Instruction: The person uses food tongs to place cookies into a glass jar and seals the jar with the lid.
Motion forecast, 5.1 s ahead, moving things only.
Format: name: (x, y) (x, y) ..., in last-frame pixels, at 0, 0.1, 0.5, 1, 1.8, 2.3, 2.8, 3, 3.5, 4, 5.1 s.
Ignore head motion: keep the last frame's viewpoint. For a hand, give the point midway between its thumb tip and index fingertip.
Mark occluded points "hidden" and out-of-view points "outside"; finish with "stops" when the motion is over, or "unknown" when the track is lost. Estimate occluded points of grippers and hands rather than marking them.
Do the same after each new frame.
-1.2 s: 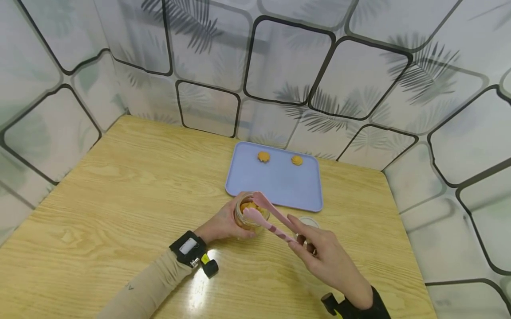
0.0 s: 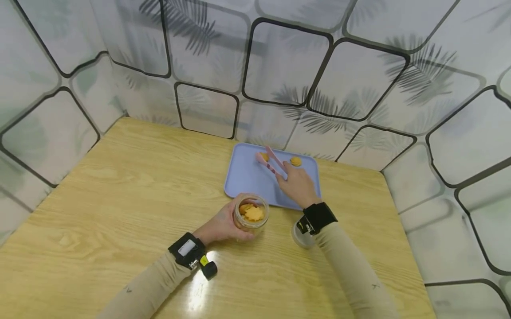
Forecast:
pink food tongs: (276, 167) (275, 167) (275, 171) (282, 181) (289, 217) (281, 226) (281, 219) (298, 194) (311, 174) (309, 175) (305, 212)
flower-shaped orange cookie: (264, 157) (264, 157) (264, 159) (266, 165) (261, 191) (252, 206) (252, 214) stops
round orange cookie: (295, 161) (295, 161) (295, 161) (295, 161) (295, 161) (295, 161) (295, 161) (295, 161) (295, 161) (299, 161) (277, 185)
right hand: (280, 168) (279, 168) (278, 174) (288, 183) (298, 221) (290, 229) (290, 220) (305, 199) (315, 176) (312, 177) (315, 222)

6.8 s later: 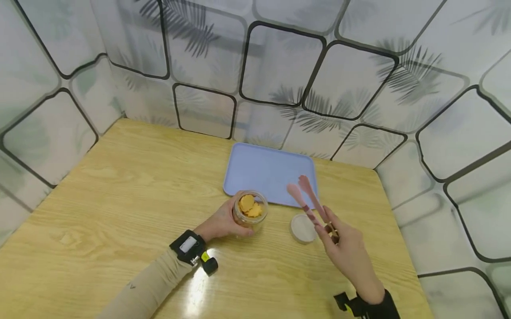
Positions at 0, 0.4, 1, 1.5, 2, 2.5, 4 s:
pink food tongs: (314, 209) (347, 207) (346, 210) stops
glass jar: (250, 210) (251, 209) (263, 209) (276, 205) (274, 206) (271, 209) (268, 214)
round white jar lid: (303, 228) (303, 228) (303, 228) (304, 221) (309, 193) (277, 199) (275, 208)
round orange cookie: (247, 203) (248, 203) (260, 203) (274, 198) (272, 198) hidden hidden
left hand: (256, 214) (256, 213) (266, 212) (280, 208) (279, 208) (276, 208) (279, 215)
right hand: (320, 217) (352, 214) unknown

